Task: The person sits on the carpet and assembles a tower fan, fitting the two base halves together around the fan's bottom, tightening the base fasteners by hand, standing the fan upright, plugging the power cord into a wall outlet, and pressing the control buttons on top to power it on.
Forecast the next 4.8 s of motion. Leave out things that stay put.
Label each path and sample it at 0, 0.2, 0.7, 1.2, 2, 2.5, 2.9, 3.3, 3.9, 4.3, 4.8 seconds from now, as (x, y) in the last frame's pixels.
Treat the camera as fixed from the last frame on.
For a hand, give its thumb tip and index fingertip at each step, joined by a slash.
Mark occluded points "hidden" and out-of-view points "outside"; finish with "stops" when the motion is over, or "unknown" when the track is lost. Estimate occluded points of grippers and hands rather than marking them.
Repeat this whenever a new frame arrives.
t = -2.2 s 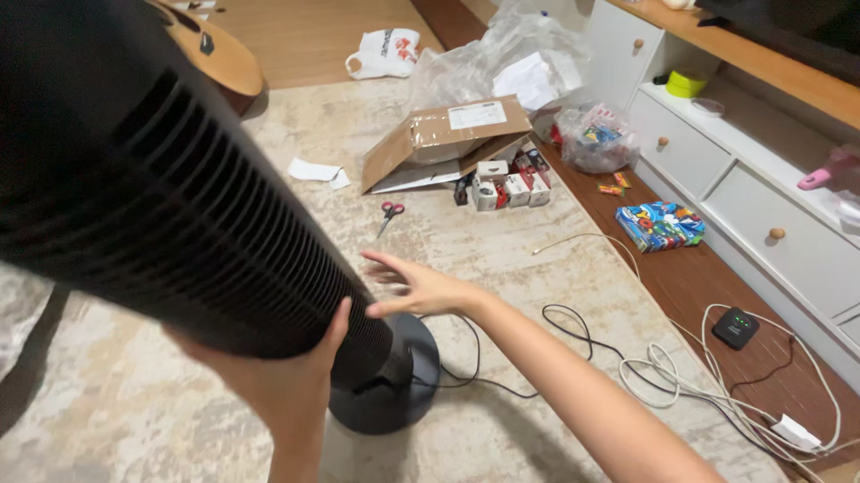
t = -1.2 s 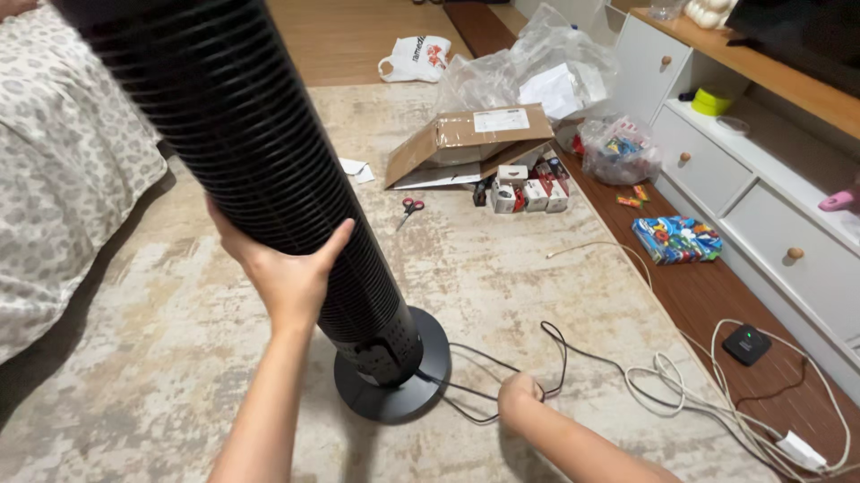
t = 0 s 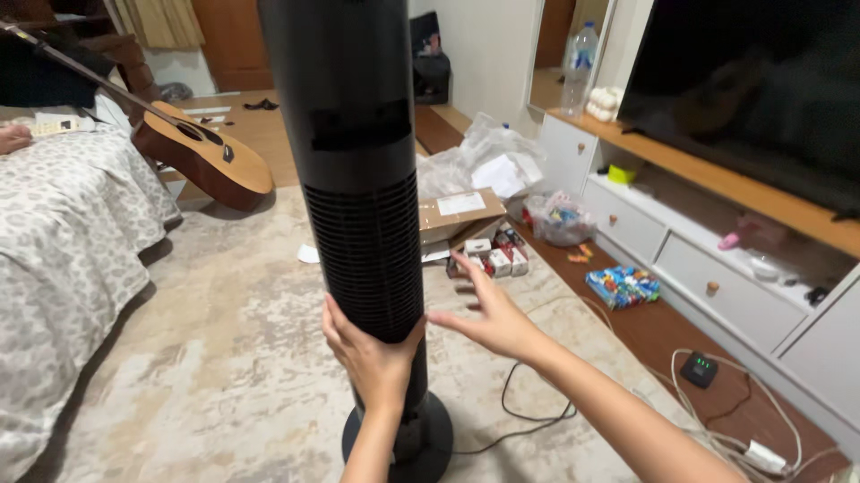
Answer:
black tower fan: (372, 255) (383, 257) (370, 243) (445, 296) (492, 267) (634, 251) outside outside outside outside outside
left hand: (425, 316)/(324, 293) (412, 322)/(334, 288) (400, 271)/(325, 223) (437, 190)/(360, 136) (519, 122)/(508, 60) outside outside unknown
right hand: (432, 320)/(454, 253) (377, 302)/(434, 213) (383, 261)/(399, 187) (474, 256)/(462, 242) (566, 39)/(555, 90) outside outside unknown

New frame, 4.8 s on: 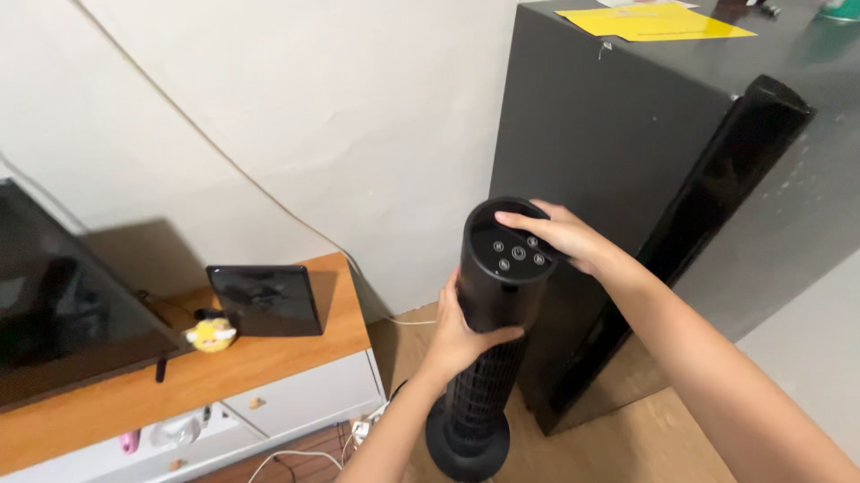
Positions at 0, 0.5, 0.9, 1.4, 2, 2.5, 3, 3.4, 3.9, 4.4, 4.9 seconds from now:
black tower fan: (489, 352) (484, 354) (472, 352) (519, 371) stops
black power cord with plug: (386, 474) (386, 474) (386, 474) (386, 474) (386, 474) (396, 482) (401, 440) (375, 440) (370, 450) (372, 426) (372, 426)
left hand: (519, 334)/(454, 261) (506, 320)/(461, 219) (489, 320)/(450, 222) (418, 339)/(411, 305) (370, 470)/(369, 455) outside (378, 459)/(379, 446) (358, 473)/(361, 471) outside/(336, 478) (354, 463)/(311, 456) (359, 316)/(337, 275)
right hand: (505, 216)/(502, 216) (516, 207)/(496, 223) (497, 208)/(477, 225) (385, 315)/(372, 287) (394, 426)/(383, 420) (397, 468)/(391, 463) (388, 415)/(390, 410) (384, 414)/(387, 406) (382, 417)/(383, 412) (366, 417)/(363, 384) (369, 343)/(367, 290)

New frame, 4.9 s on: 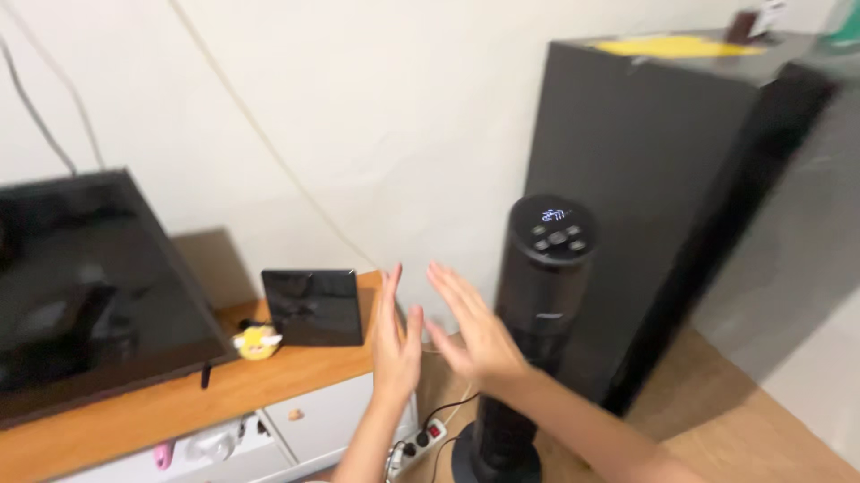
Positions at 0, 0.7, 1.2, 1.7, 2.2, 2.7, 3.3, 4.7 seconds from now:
black tower fan: (527, 342) (527, 342) (526, 345) (528, 347) (529, 344) (529, 344) (530, 340) (536, 360)
left hand: (419, 303)/(397, 266) (514, 233)/(470, 195) (519, 276)/(489, 204) (523, 275)/(490, 205) (519, 239)/(486, 209) (517, 245)/(485, 211) (533, 258)/(490, 208) (426, 292)/(444, 259)
right hand: (431, 328)/(431, 273) (553, 226)/(563, 203) (538, 253)/(547, 210) (544, 241)/(548, 212) (550, 230)/(549, 212) (557, 222)/(548, 214) (563, 217)/(549, 215) (668, 261)/(641, 228)

